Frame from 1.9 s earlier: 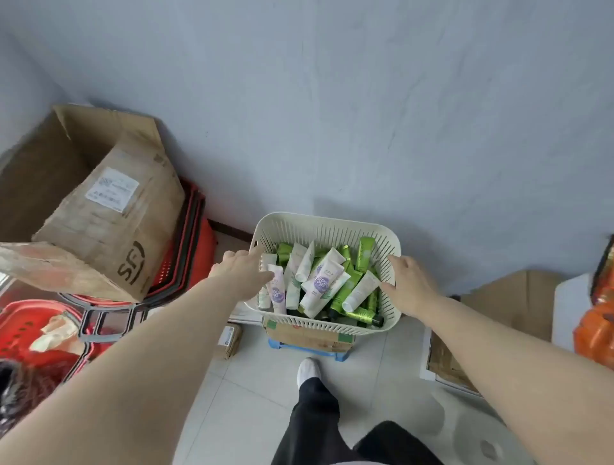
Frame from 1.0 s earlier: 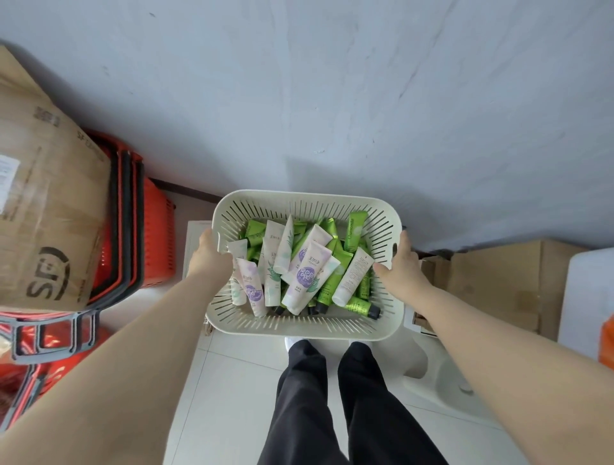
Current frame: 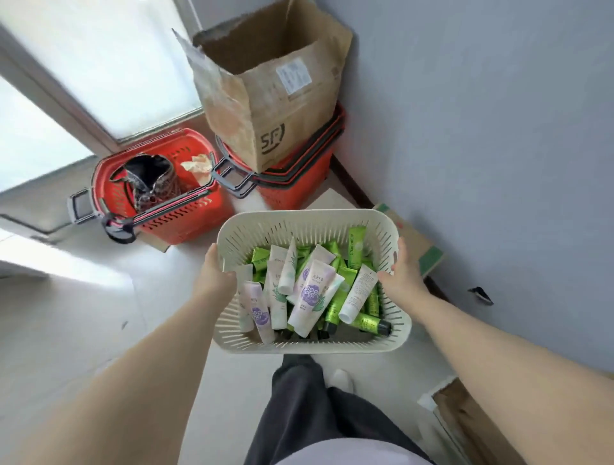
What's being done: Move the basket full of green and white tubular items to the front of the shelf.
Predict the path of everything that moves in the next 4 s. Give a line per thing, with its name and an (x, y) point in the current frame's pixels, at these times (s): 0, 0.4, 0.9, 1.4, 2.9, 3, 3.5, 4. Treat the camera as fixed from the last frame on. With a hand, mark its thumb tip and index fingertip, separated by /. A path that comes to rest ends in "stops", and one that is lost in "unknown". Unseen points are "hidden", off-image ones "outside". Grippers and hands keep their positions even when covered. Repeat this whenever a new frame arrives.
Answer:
white slotted plastic basket: (310, 281) (189, 388) outside outside hidden hidden hidden hidden
left hand: (227, 272)/(222, 242) (78, 439)/(38, 424) outside unknown
right hand: (376, 270)/(393, 232) (251, 335)/(253, 284) outside outside unknown

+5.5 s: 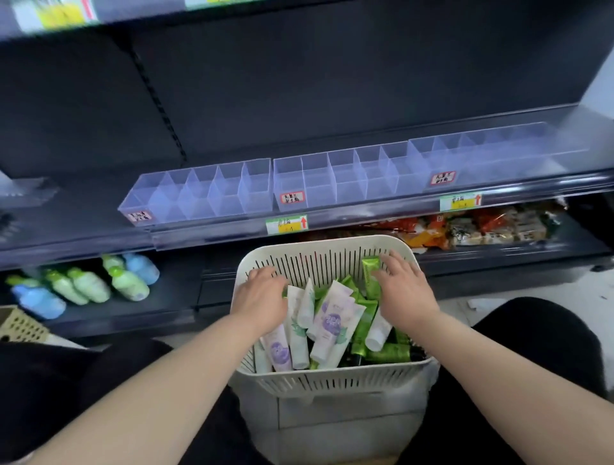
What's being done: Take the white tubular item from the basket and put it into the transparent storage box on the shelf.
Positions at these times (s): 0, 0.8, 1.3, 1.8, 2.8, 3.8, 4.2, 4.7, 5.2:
white tube with purple label: (331, 325) (331, 325) (331, 325) (331, 325) (331, 328) (371, 278) (370, 279) (358, 277) (282, 177)
white tube with purple label: (329, 302) (329, 302) (329, 302) (329, 302) (329, 302) (333, 307) (334, 307) (319, 286) (240, 193)
left hand: (280, 295)/(286, 281) (239, 222)/(237, 179) (243, 221)/(239, 184) (261, 222)/(263, 187) (287, 290)/(290, 274) (334, 297)/(329, 287) (338, 305)/(331, 297) (315, 272)/(317, 267) (212, 172)/(220, 158)
right hand: (385, 289)/(370, 264) (325, 218)/(310, 178) (299, 212)/(301, 179) (318, 221)/(319, 196) (330, 310)/(345, 292) (372, 260)/(370, 254) (372, 262)/(368, 256) (359, 264)/(353, 257) (289, 152)/(277, 144)

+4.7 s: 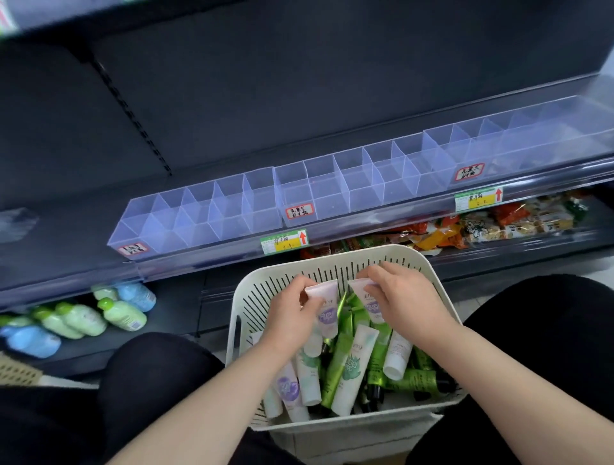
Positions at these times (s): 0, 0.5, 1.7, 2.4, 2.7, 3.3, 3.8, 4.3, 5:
white tube with purple label: (369, 300) (268, 194) (259, 171) (257, 170) (258, 162) stops
white tube with purple label: (325, 309) (214, 214) (217, 172) (219, 174) (211, 175) stops
white tube with purple label: (289, 386) (289, 386) (289, 386) (289, 386) (289, 386) (289, 386) (283, 384) (293, 334) (328, 325)
white tube with purple label: (398, 353) (398, 353) (398, 353) (398, 353) (398, 353) (398, 353) (398, 353) (398, 353) (390, 367)
left hand: (320, 296)/(321, 291) (187, 199)/(193, 182) (190, 149)/(204, 139) (194, 144)/(204, 121) (207, 176)/(223, 150) (286, 307)/(304, 290) (273, 340)/(281, 343) (302, 284)/(302, 292) (332, 280)/(332, 288)
right hand: (369, 286)/(362, 277) (275, 165)/(261, 157) (260, 152)/(246, 130) (253, 149)/(246, 126) (279, 188)/(270, 168) (356, 316)/(344, 300) (358, 325)/(346, 309) (398, 321)/(383, 303) (394, 333)/(390, 326)

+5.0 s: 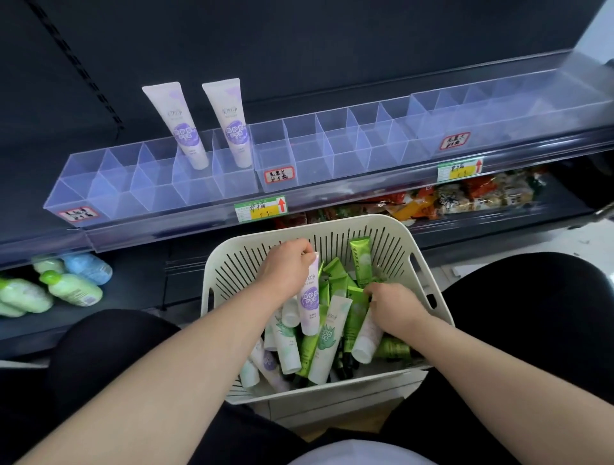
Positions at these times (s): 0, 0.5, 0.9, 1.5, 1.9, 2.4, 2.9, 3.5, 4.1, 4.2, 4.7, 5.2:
white tube with purple label: (309, 295) (308, 290) (304, 288) (237, 247) (115, 165) (78, 114) (110, 138) (105, 135) stops
white tube with purple label: (368, 335) (365, 334) (362, 323) (293, 244) (184, 151) (144, 119) (113, 106) (131, 139) (127, 138) (135, 140) stops
left hand: (313, 250)/(313, 259) (311, 246)/(312, 252) (300, 246)/(303, 253) (208, 198)/(222, 203) (43, 123)/(72, 124) (25, 82)/(49, 75) (75, 111)/(89, 89) (73, 135)/(80, 109) (90, 137)/(105, 116) (99, 143)/(116, 124) (216, 203)/(228, 188) (266, 267)/(276, 257)
right hand: (373, 302)/(368, 295) (349, 316)/(352, 268) (350, 287)/(342, 273) (294, 213)/(281, 204) (195, 111)/(175, 103) (148, 86)/(137, 80) (110, 66)/(98, 61) (138, 102)/(111, 94) (150, 104)/(125, 88) (166, 113)/(139, 99) (280, 214)/(261, 205) (331, 270)/(313, 261)

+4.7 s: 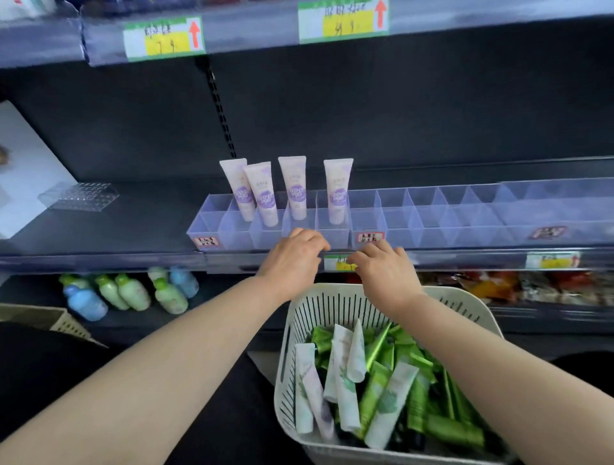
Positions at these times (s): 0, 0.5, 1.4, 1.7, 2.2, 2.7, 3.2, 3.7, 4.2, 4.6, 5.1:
white tube with purple label: (318, 401) (318, 401) (328, 415) (324, 399) (324, 365) (334, 319) (255, 233) (189, 175) (214, 195) (207, 190) (207, 190)
white tube with green leaf print: (346, 391) (346, 391) (346, 391) (354, 387) (351, 397) (364, 331) (316, 226) (252, 188) (246, 182) (205, 183) (202, 209)
left hand: (317, 254)/(328, 243) (342, 317)/(351, 309) (314, 365)/(318, 360) (317, 362)/(321, 364) (309, 330)/(321, 325) (324, 285)/(332, 277) (217, 201)/(231, 200) (144, 154)/(154, 149) (190, 170)/(201, 159) (169, 186)/(178, 173) (164, 190)/(174, 177)
right hand: (367, 273)/(351, 261) (404, 335)/(386, 322) (371, 358)/(349, 340) (353, 356)/(358, 355) (352, 352)/(346, 347) (370, 299)/(366, 295) (330, 187)/(322, 186) (269, 163)/(262, 161) (255, 151)/(249, 154) (210, 149)/(206, 151) (200, 175)/(198, 173)

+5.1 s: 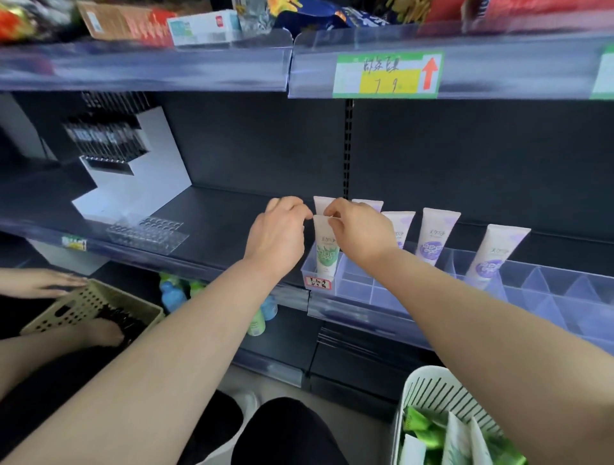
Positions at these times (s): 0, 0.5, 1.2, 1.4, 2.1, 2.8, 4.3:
white tube with green leaf print: outside outside outside outside outside outside (468, 296)
white tube with green leaf print: (480, 443) (480, 443) (480, 443) (480, 443) outside outside (361, 261)
left hand: (295, 223)/(305, 211) (331, 234)/(348, 214) (465, 367)/(483, 356) (476, 415)/(488, 407) outside/(473, 440) (493, 450)/(493, 444) (349, 236)/(360, 225)
right hand: (334, 214)/(329, 210) (391, 245)/(381, 235) (549, 427)/(530, 407) outside/(543, 452) outside outside (475, 249)/(458, 239)

